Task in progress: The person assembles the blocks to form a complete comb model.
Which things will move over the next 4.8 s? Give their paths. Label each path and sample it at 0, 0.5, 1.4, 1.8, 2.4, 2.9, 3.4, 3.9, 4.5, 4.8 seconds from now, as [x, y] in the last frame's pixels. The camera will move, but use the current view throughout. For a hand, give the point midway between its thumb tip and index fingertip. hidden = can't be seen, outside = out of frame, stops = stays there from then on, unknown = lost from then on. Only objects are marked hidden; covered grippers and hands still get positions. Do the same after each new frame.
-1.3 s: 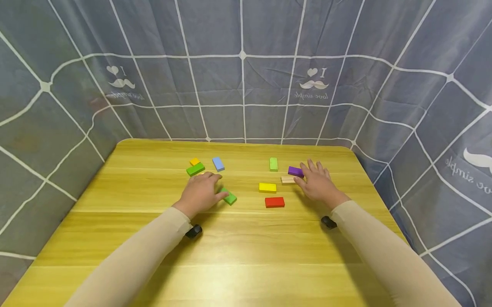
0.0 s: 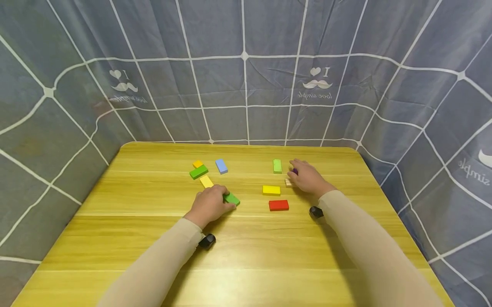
light green block: [278, 165] [278, 165] [273, 164] [256, 162] [249, 165] stops
right hand: [287, 167] [278, 163] [270, 166] [254, 162] [247, 165] [248, 165] [267, 162] [284, 169] [293, 176] [292, 179]

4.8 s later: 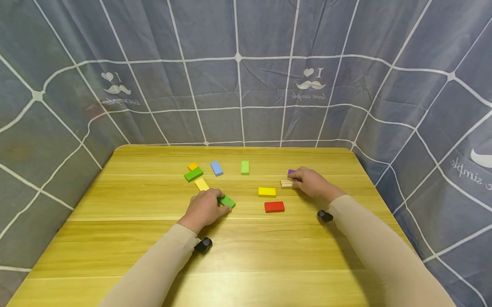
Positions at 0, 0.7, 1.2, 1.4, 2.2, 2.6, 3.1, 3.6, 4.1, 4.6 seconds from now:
medium green block: [227, 201] [227, 201] [227, 201] [227, 201] [229, 194] [238, 188] [245, 187] [245, 182] stops
left hand: [225, 204] [225, 204] [225, 204] [225, 205] [228, 195] [236, 188] [243, 186] [243, 183] stops

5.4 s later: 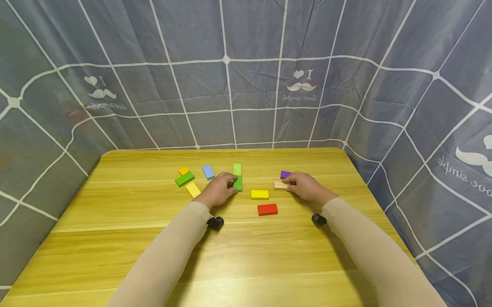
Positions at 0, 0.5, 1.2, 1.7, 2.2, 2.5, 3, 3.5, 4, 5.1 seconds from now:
pale yellow block: [193, 189] [193, 189] [193, 189] [194, 189] [194, 189] [194, 189] [201, 191] [218, 195] [231, 200] [238, 199]
left hand: [235, 183] [218, 178] [192, 179] [191, 190] [191, 190] [191, 190] [198, 191] [214, 195] [229, 200] [236, 199]

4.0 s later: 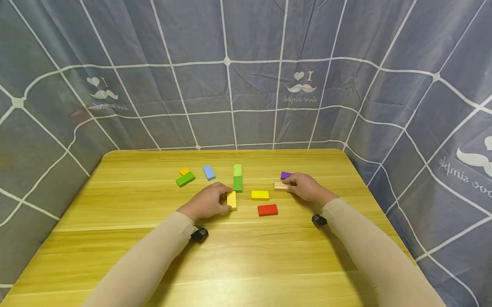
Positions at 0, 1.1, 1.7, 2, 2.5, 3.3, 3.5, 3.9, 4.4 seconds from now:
left hand: [229, 200] [236, 200] [236, 199] [236, 198] [236, 197] [194, 168] [184, 169] [181, 171] [176, 172]

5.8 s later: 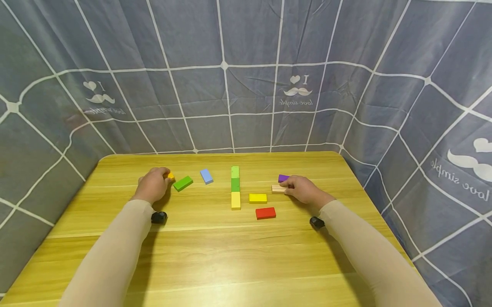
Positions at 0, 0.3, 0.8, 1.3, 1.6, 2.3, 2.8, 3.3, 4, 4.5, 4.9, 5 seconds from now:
small orange block: [171, 176] [178, 175] [204, 188] [224, 206] [231, 212] [234, 215] stops
left hand: [167, 175] [175, 175] [201, 190] [223, 208] [229, 214] [233, 217] stops

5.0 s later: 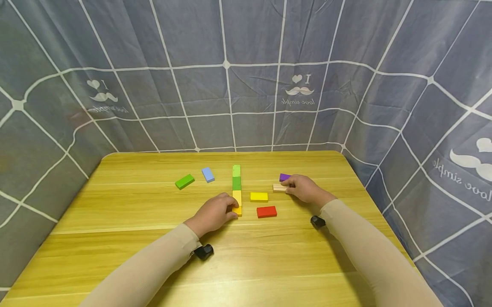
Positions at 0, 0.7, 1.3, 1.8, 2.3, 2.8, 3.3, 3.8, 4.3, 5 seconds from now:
grass green block: [184, 182] [184, 182] [184, 182] [185, 181] [185, 181] [185, 181] [185, 181] [185, 181] [194, 195] [218, 225]
left hand: [235, 213] [229, 204] [186, 179] [182, 181] [182, 181] [182, 182] [182, 181] [182, 181] [192, 192] [218, 224]

